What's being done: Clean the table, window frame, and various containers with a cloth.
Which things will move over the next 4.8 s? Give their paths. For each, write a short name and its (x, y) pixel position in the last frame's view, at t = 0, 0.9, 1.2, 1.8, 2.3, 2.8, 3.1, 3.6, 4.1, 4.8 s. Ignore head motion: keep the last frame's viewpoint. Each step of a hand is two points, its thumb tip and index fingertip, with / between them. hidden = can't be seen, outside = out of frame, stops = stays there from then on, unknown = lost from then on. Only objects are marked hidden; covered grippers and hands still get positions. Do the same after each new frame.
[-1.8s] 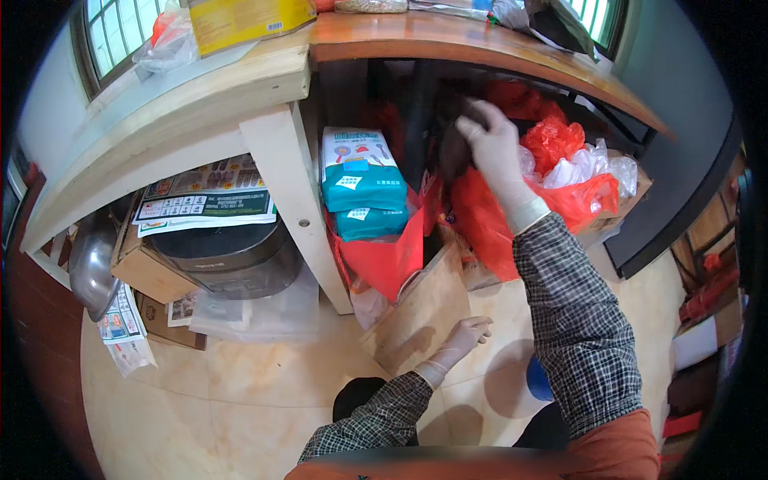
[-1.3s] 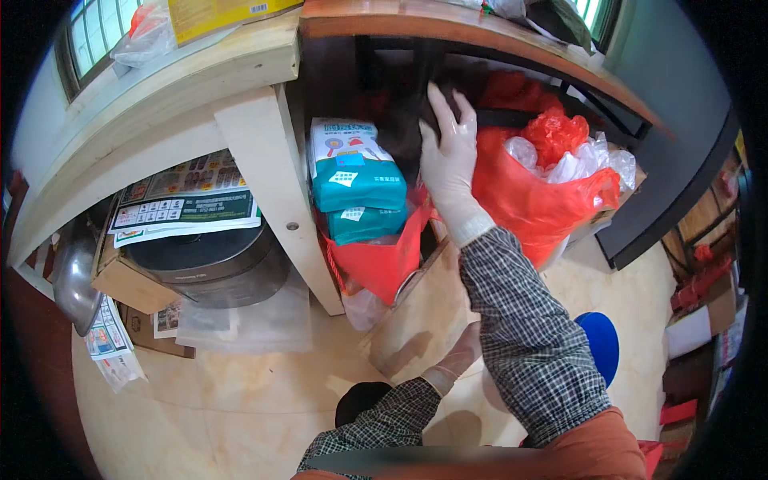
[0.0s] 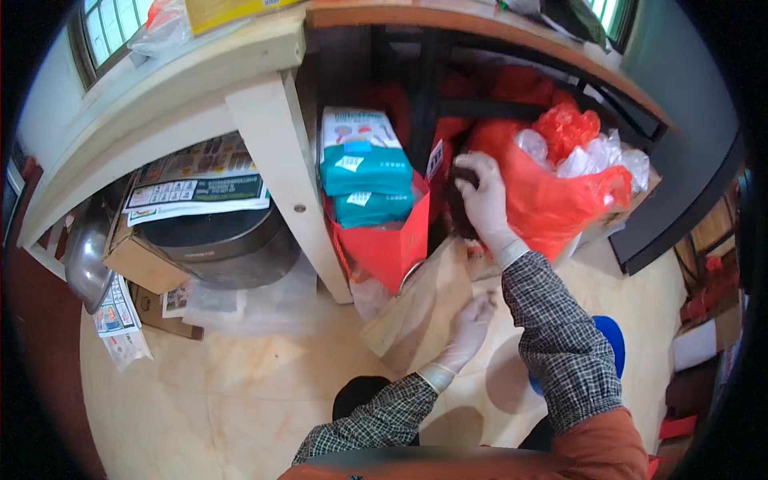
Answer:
dark brown cloth: (462, 198) (448, 181) (483, 124) (477, 106) (399, 68) (395, 66) (393, 65) (390, 64) (453, 86) (481, 161)
left hand: (487, 312)/(491, 299) (411, 266)/(407, 229) (431, 273)/(434, 229) (313, 197)/(299, 159) (315, 186)/(297, 169) (310, 209)/(287, 182) (315, 194)/(304, 176) (321, 183)/(306, 161) (332, 174)/(322, 153) (416, 210)/(384, 155)
right hand: (458, 178)/(457, 159) (445, 184)/(447, 152) (487, 103)/(489, 72) (443, 77)/(434, 69) (376, 59)/(366, 57) (396, 85)/(391, 83) (363, 60)/(364, 61) (395, 75)/(405, 75) (429, 79)/(425, 74) (508, 112)/(481, 113)

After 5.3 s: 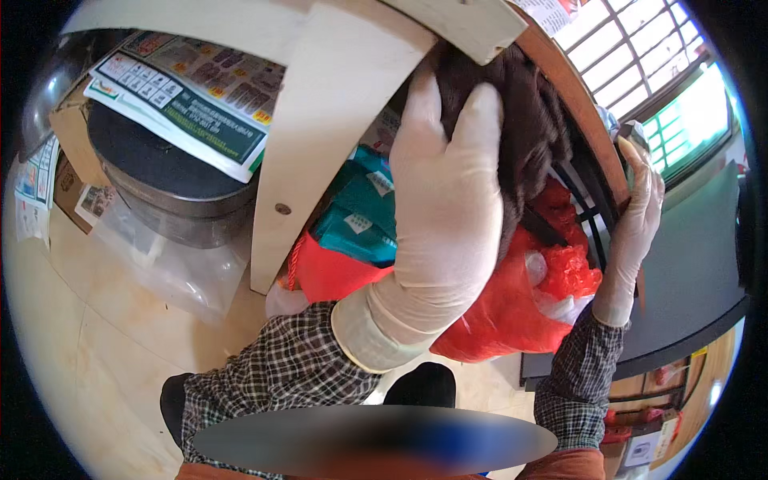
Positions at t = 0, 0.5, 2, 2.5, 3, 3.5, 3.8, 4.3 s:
dark brown cloth: (514, 114) (472, 68) (535, 242) (506, 175) (562, 229) (587, 244) (604, 261) (613, 290)
left hand: (483, 108)/(455, 61) (503, 88)/(496, 87) (553, 227)/(538, 175) (648, 147)/(665, 134) (600, 75)/(590, 48) (582, 66)/(589, 41) (552, 15)/outside (629, 103)/(617, 67)
right hand: (657, 174)/(636, 148) (635, 152)/(607, 142) (544, 251)/(584, 214) (563, 162)/(560, 145) (606, 210)/(607, 200) (612, 254)/(613, 246) (625, 269)/(627, 264) (634, 292)/(637, 290)

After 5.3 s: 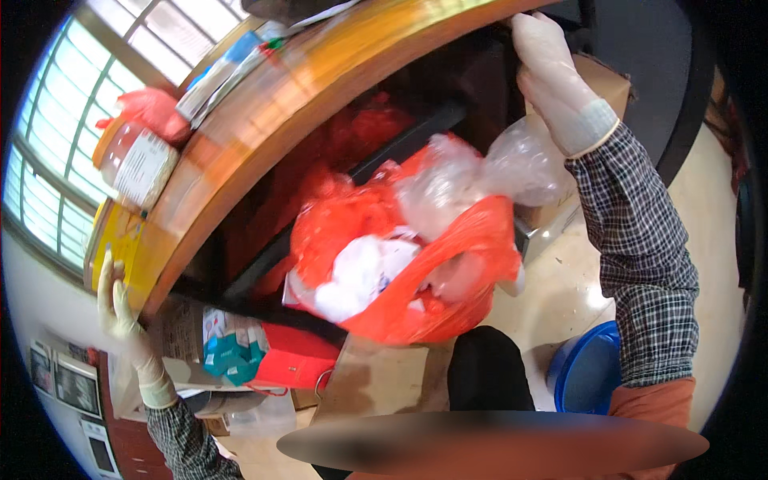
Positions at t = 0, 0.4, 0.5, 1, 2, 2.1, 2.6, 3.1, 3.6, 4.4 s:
dark brown cloth: (494, 78) (429, 88) (444, 74) (493, 71) (287, 226) (315, 215) (477, 89) (529, 86) (560, 56) (553, 54)
red plastic bag stuffed with plastic bags: (406, 252) (406, 252) (406, 252) (402, 247) (407, 259) (394, 267) (395, 244) (391, 255) (379, 272) (386, 268)
left hand: (111, 284)/(105, 258) (119, 282)/(107, 255) (166, 309)/(152, 277) (451, 286)/(432, 224) (435, 253)/(442, 232) (434, 254)/(436, 227) (426, 270)/(430, 242) (388, 314)/(390, 286) (371, 326)/(352, 292) (372, 317)/(363, 298)
right hand: (504, 7)/outside (433, 35)/(427, 25) (450, 29)/(446, 15) (483, 49)/(489, 33) (287, 226)/(259, 218) (314, 200)/(285, 189) (481, 77)/(454, 51) (522, 64)/(504, 39) (561, 45)/(557, 31) (558, 45)/(551, 25)

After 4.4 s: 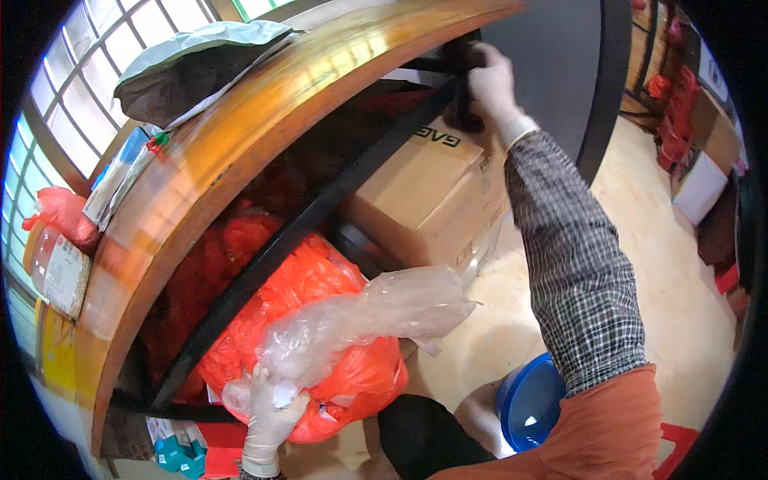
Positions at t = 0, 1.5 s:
dark brown cloth: (462, 78) (587, 250)
red plastic bag stuffed with plastic bags: (306, 342) (274, 452)
left hand: (306, 399)/(290, 380) (270, 413)/(219, 358)
right hand: (468, 67)/(461, 47) (625, 236)/(613, 189)

